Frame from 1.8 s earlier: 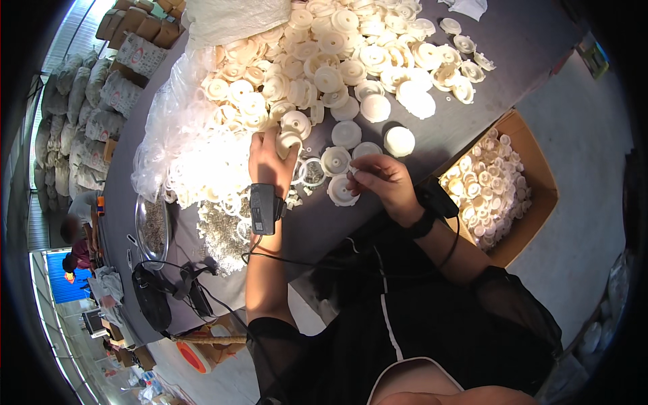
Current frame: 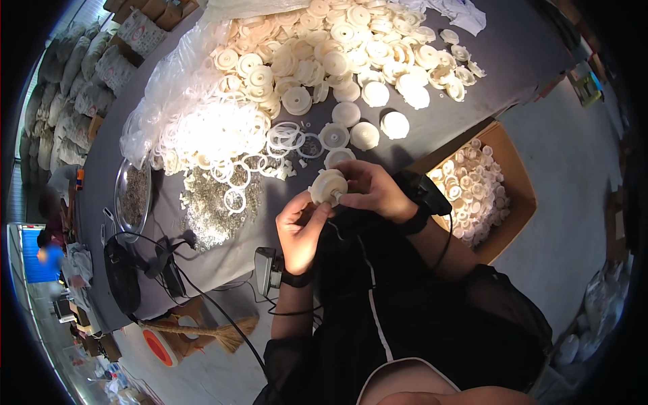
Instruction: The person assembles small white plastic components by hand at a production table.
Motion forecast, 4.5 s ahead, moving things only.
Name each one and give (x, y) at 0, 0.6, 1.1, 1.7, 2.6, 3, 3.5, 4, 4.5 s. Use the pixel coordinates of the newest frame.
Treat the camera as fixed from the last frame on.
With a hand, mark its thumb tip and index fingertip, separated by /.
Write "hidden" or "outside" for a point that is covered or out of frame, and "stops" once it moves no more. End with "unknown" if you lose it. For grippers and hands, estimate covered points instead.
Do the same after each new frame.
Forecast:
white plastic lid: (328, 188) (328, 188) (318, 189) (309, 187) (314, 187) (320, 196) (340, 184) (334, 201) (321, 213)
small white plastic stem: (336, 192) (335, 191) (332, 183) (328, 175) (319, 192) hidden hidden hidden hidden
left hand: (326, 207)/(323, 190) (321, 205)/(321, 192) (320, 206)/(308, 184) (315, 191)/(310, 175) (310, 195)/(302, 194) (315, 207)/(305, 204) (267, 197)/(264, 193) (272, 190)/(269, 189) (221, 245)/(219, 247)
right hand: (339, 200)/(327, 172) (337, 192)/(325, 173) (333, 201)/(326, 169) (330, 186)/(323, 163) (323, 199)/(321, 192) (325, 203)/(326, 185) (341, 185)/(332, 170) (337, 203)/(334, 188) (327, 214)/(322, 201)

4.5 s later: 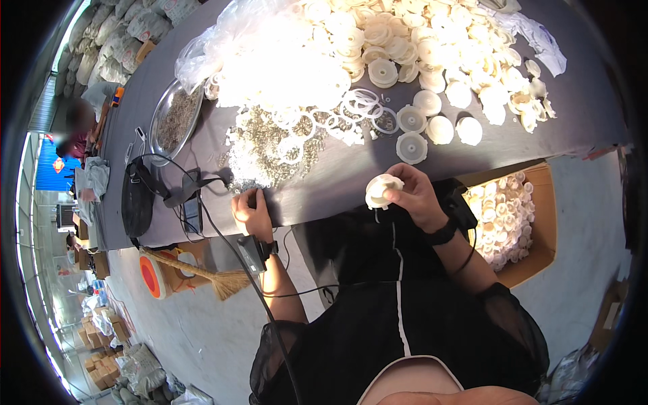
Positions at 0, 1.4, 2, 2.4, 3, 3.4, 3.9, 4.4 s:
white plastic lid: (384, 190) (376, 216) (376, 224) (377, 228) (487, 126) (495, 133) stops
left hand: (256, 193)/(254, 194) (373, 239)/(374, 201) (380, 244)/(372, 207) (382, 237)/(365, 222) (388, 214)/(388, 198) (346, 186)/(343, 179) (327, 175)/(321, 164) (340, 149)/(340, 142)
right hand: (386, 193)/(384, 178) (384, 216)/(384, 207) (388, 224)/(385, 214) (384, 227)/(385, 214) (490, 131)/(495, 125) (488, 139)/(497, 123) (372, 143)/(371, 136) (378, 141)/(377, 141)

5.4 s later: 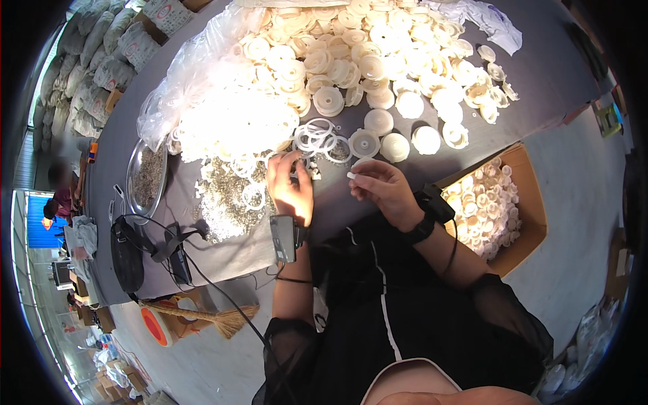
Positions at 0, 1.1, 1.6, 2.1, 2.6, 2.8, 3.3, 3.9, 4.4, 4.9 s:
white plastic lid: hidden hidden hidden hidden hidden (319, 96) (346, 137) (346, 178) (351, 207) (361, 197)
small white plastic stem: (351, 175) (348, 181) (348, 184) (377, 171) (383, 159) (379, 150) (357, 149) hidden hidden hidden
left hand: (301, 164)/(299, 153) (327, 183)/(328, 171) (333, 185)/(336, 174) (369, 167)/(375, 159) (332, 117)/(325, 96) (332, 120)/(327, 92) (339, 130)/(334, 126) (333, 186)/(323, 182) (339, 220)/(334, 214) (244, 214)/(239, 213)
right hand: (361, 177)/(354, 169) (358, 180)/(350, 175) (360, 182)/(350, 179) (387, 173)/(377, 163) (389, 162)/(381, 153) (386, 155)/(378, 147) (364, 153)/(358, 142) (353, 184)/(357, 162) (351, 210)/(347, 193) (366, 195)/(354, 195)

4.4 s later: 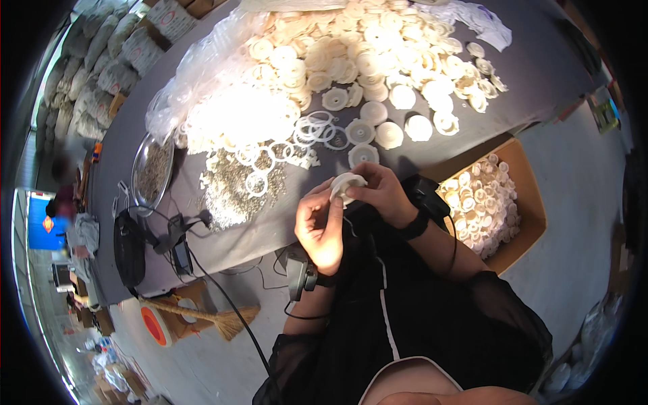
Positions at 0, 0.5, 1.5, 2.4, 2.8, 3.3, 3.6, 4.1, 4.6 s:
white plastic lid: (347, 188) (357, 180) (324, 234) (325, 241) (328, 240) (331, 246) (330, 245) (329, 222) (327, 217)
left hand: (336, 200)/(332, 194) (246, 203)/(241, 201) (265, 224)/(263, 224) (318, 246)/(313, 221) (326, 252)/(317, 232) (325, 254)/(320, 238) (325, 251)/(319, 237) (327, 241)/(308, 208) (317, 232)/(310, 205)
right hand: (347, 192)/(344, 177) (362, 178)/(350, 179) (333, 228)/(328, 222) (332, 238)/(329, 231) (337, 234)/(332, 229) (336, 240)/(334, 233) (335, 242)/(334, 235) (335, 226)/(328, 211) (337, 208)/(326, 210)

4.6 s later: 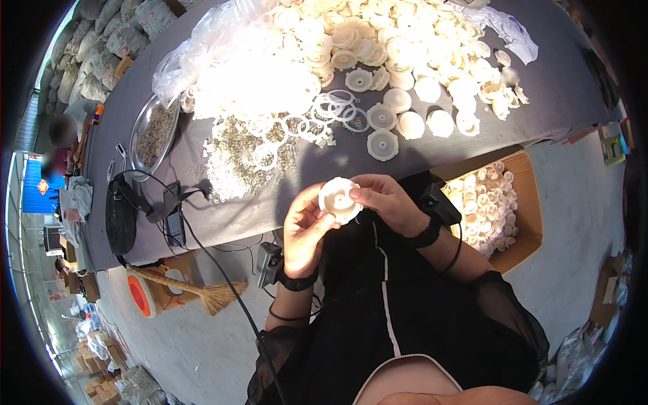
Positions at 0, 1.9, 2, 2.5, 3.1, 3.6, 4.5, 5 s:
small white plastic stem: hidden hidden hidden (329, 165) (341, 155) (382, 150) (371, 153) (360, 157)
translucent white sealing ring: (355, 118) (355, 118) (355, 118) (355, 118) (355, 118) (355, 118) (357, 136) (357, 138)
left hand: (329, 215)/(323, 185) (276, 192)/(269, 190) (274, 195)/(266, 194) (297, 169)/(291, 164) (297, 164)/(292, 153) (360, 139)/(350, 126) (350, 148)/(351, 142) (331, 143)/(332, 134)
right hand: (353, 192)/(339, 192) (327, 152)/(327, 143) (327, 151)/(327, 143) (330, 166)/(326, 160) (347, 156)/(343, 151) (390, 154)/(387, 147) (379, 153)/(375, 150) (370, 159)/(365, 154)

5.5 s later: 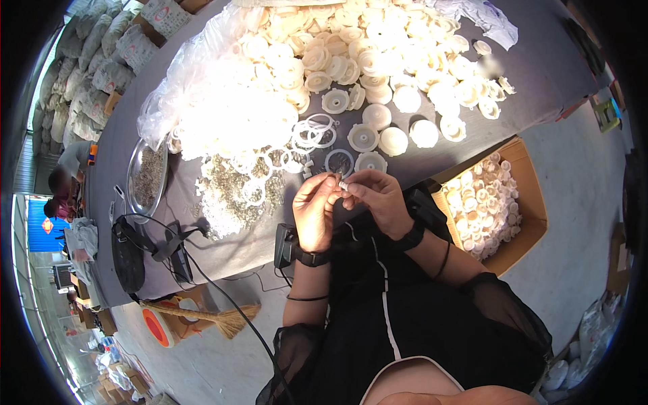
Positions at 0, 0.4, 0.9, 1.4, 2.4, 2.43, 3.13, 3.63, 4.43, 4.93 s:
white plastic lid: hidden hidden hidden (359, 155) (349, 201) (351, 200) (386, 164) (363, 180) (327, 221) (327, 234)
small white plastic stem: (343, 185) (367, 162) (381, 147) (364, 165) hidden hidden hidden hidden hidden hidden
left hand: (328, 182)/(329, 174) (355, 160)/(356, 155) (334, 111)/(319, 101) (351, 169)/(340, 168) (346, 215)/(334, 218) (348, 216)/(335, 217) (276, 196)/(272, 194) (225, 229)/(221, 229) (236, 235)/(234, 236) (236, 239)/(235, 238)
right hand: (354, 186)/(347, 180) (373, 165)/(363, 155) (390, 150)/(383, 140) (370, 171)/(364, 161) (351, 207)/(345, 185) (352, 206)/(345, 184) (392, 165)/(379, 165) (368, 183)/(355, 182) (330, 223)/(323, 212) (332, 237)/(327, 226)

